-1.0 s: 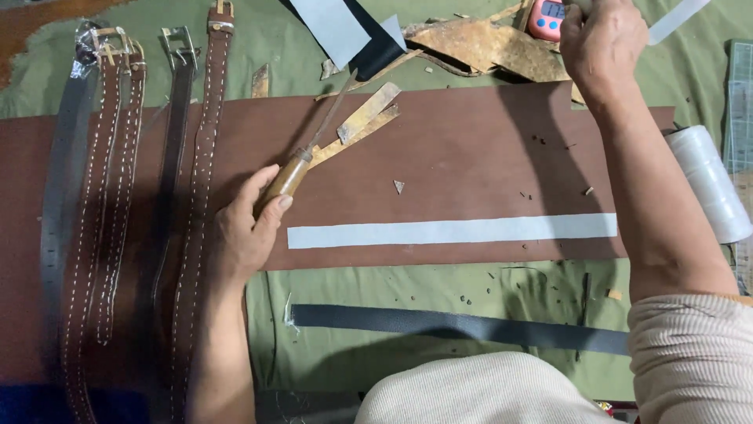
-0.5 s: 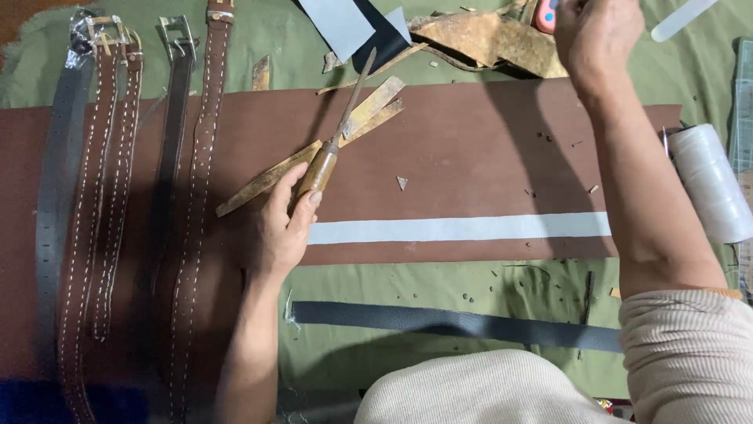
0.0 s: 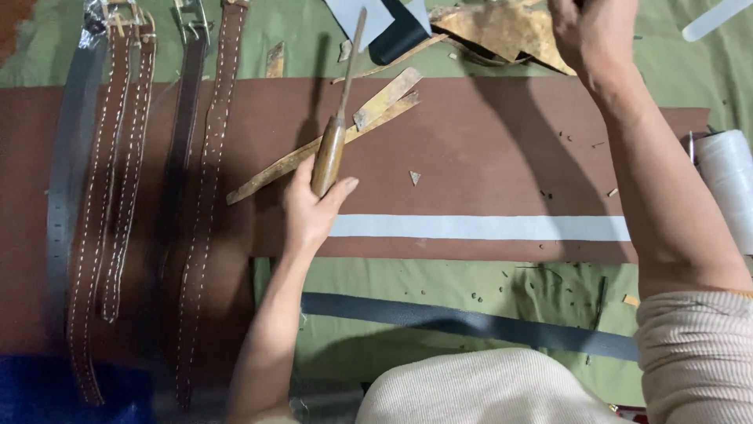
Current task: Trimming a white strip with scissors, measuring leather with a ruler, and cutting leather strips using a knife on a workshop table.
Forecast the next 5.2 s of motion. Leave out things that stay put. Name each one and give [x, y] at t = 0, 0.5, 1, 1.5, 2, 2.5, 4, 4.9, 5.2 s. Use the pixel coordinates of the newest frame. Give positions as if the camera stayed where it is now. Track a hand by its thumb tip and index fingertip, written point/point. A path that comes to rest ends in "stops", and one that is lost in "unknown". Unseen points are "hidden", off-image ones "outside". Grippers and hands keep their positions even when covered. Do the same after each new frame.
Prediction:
long blade with wooden handle: [337, 125] [393, 71] [368, 117] [424, 171] outside outside hidden hidden outside
awl with wooden handle: hidden [604, 139] [638, 159] [655, 185] stops
left hand: [349, 177]/[320, 153] [366, 101]/[355, 79] [374, 165]/[360, 155] [437, 222]/[430, 222] [525, 315]/[532, 288] [503, 318]/[508, 294] [516, 338]/[522, 318] [471, 318]/[472, 302] [465, 313]/[464, 308]

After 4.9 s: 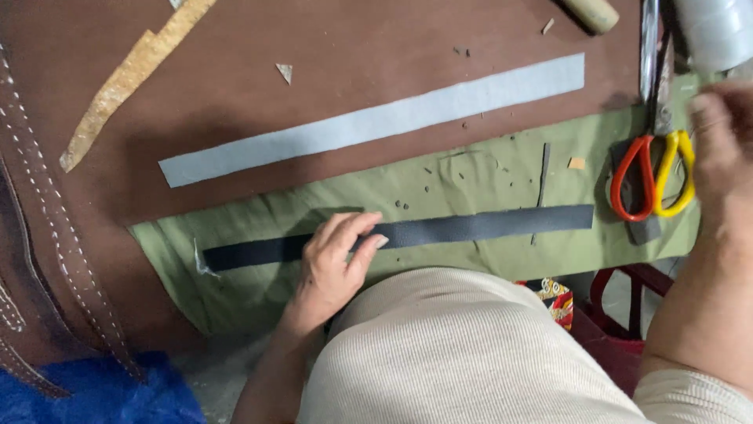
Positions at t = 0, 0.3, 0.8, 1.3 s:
black leather strip: [402, 233] [402, 233] [405, 231] [418, 227]
right hand: [670, 109]/[679, 105] [557, 224]/[564, 199] [558, 230]/[562, 218] [580, 220]/[579, 211]

